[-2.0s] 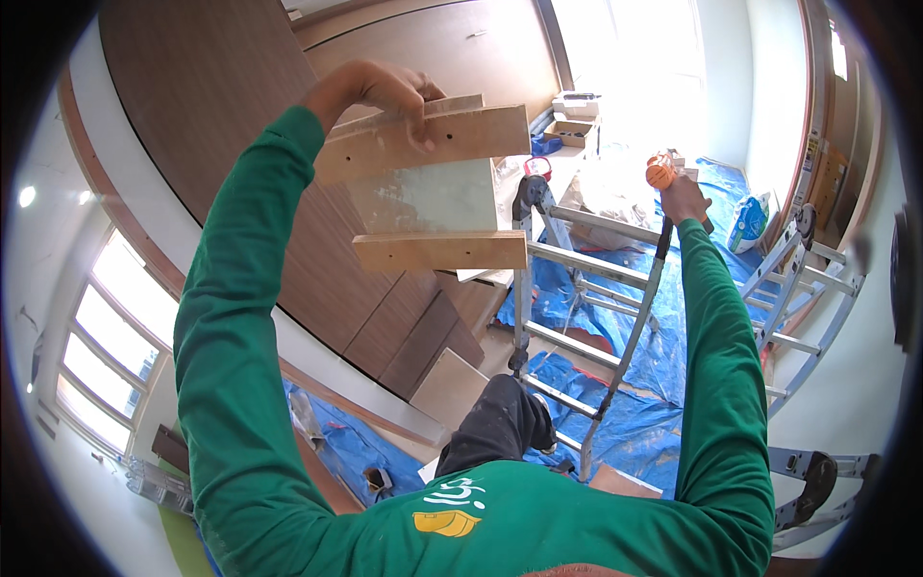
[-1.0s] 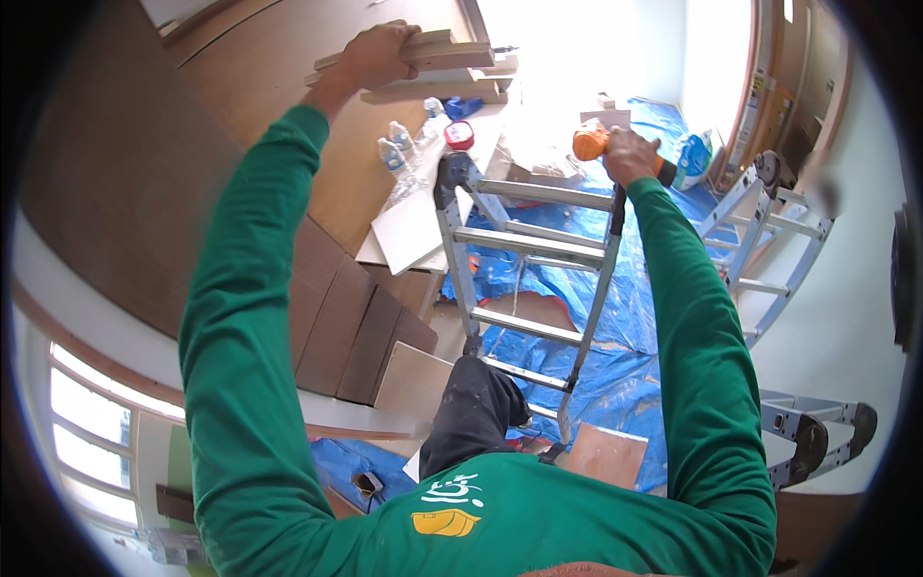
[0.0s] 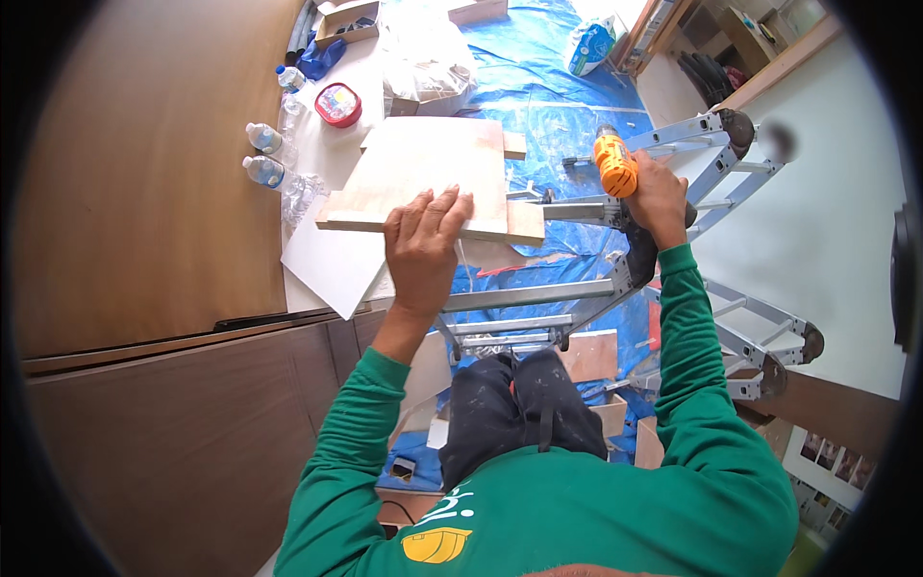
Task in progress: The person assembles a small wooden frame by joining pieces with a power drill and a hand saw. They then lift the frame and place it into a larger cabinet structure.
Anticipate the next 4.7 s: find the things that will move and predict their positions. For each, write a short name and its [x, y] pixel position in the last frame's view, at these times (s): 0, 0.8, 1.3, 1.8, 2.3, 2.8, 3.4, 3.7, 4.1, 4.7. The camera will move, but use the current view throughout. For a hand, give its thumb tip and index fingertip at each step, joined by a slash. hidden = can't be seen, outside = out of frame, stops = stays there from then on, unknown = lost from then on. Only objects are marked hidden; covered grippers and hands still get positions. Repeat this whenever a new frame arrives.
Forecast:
plywood panel with two wooden battens: [433, 175] [433, 176] [445, 179] [424, 187] [445, 180] [452, 181] [443, 185] [416, 192] [147, 56] hidden
orange cordless drill: [617, 166] [625, 165] [616, 182] [611, 199] [536, 34] hidden hidden hidden hidden hidden
left hand: [447, 221]/[466, 198] [455, 217]/[468, 198] [433, 237]/[456, 210] [449, 249]/[464, 224] [476, 227]/[486, 200] [484, 216]/[495, 192] [484, 217]/[492, 193] [437, 199]/[440, 180] [171, 84]/[188, 3] unknown
right hand: [629, 176]/[636, 167] [633, 178]/[641, 169] [625, 192]/[637, 176] [607, 207]/[623, 185] [523, 72]/[533, 60] unknown

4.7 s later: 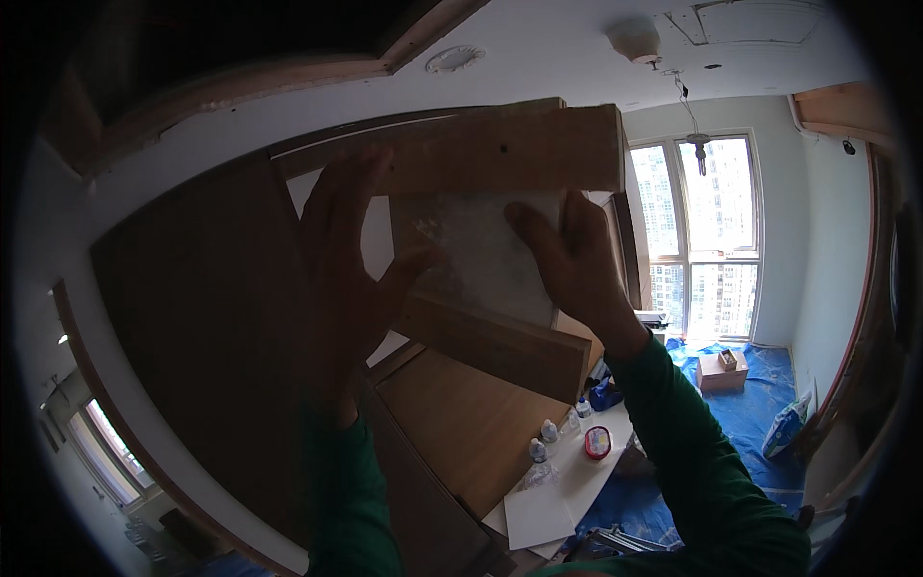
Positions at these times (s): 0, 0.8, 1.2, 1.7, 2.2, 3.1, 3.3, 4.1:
plywood panel with two wooden battens: [476, 238] [298, 56] [291, 11] [248, 18] [260, 30] outside [284, 1] [291, 7]
left hand: [447, 260]/[382, 157] [222, 144]/[261, 47] [231, 57]/[231, 4] [200, 48]/[184, 35] [213, 24]/[203, 13] outside [219, 6]/outside outside
right hand: [518, 211]/[519, 213] outside outside outside outside [357, 5]/outside [347, 1]/outside outside

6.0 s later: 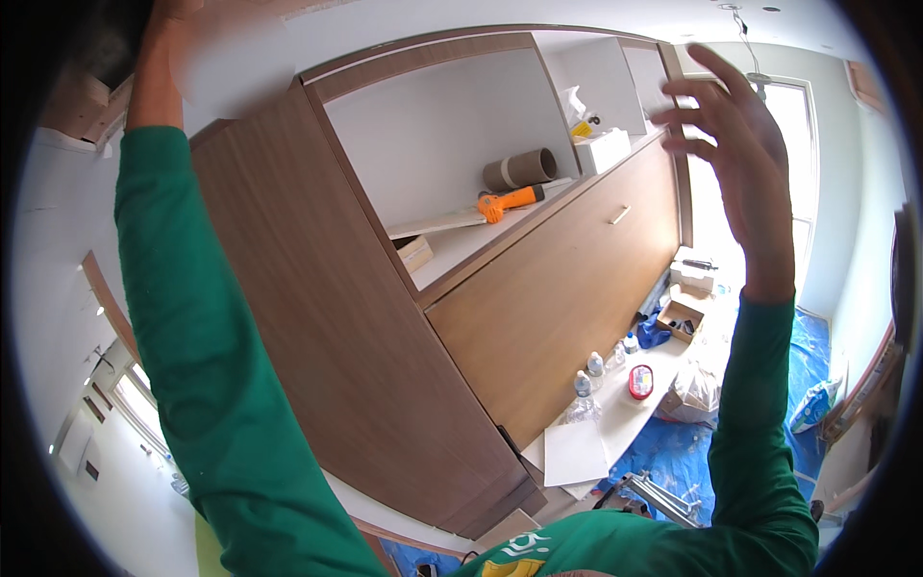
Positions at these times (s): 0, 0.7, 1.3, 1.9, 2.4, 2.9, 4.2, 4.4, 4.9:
plywood panel with two wooden battens: [252, 12] [244, 16] outside [254, 3] hidden hidden hidden hidden hidden
right hand: [711, 90]/[687, 55] [674, 451]/[684, 431] [651, 500]/[666, 484] [613, 496]/[620, 482] [621, 496]/[633, 481] [640, 476]/[641, 457] [628, 474]/[625, 460] [605, 481]/[603, 463] [526, 272]/[523, 254]

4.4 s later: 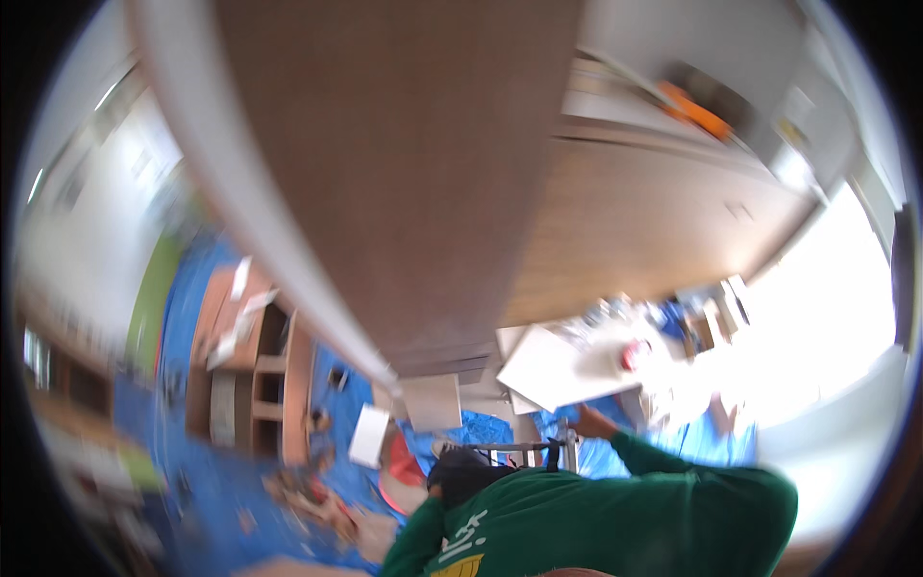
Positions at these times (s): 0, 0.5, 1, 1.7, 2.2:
orange cordless drill: [692, 111] [692, 111] [689, 115] [776, 125] [820, 262]
left hand: [466, 454]/[467, 457] [476, 457]/[475, 460] [485, 401]/[482, 405] [495, 378]/[489, 383] [488, 381]/[481, 385]
right hand: [564, 427]/[574, 408] [697, 201]/[707, 183] [699, 128]/[704, 113] [763, 137]/[775, 131] [802, 243]/[804, 229]

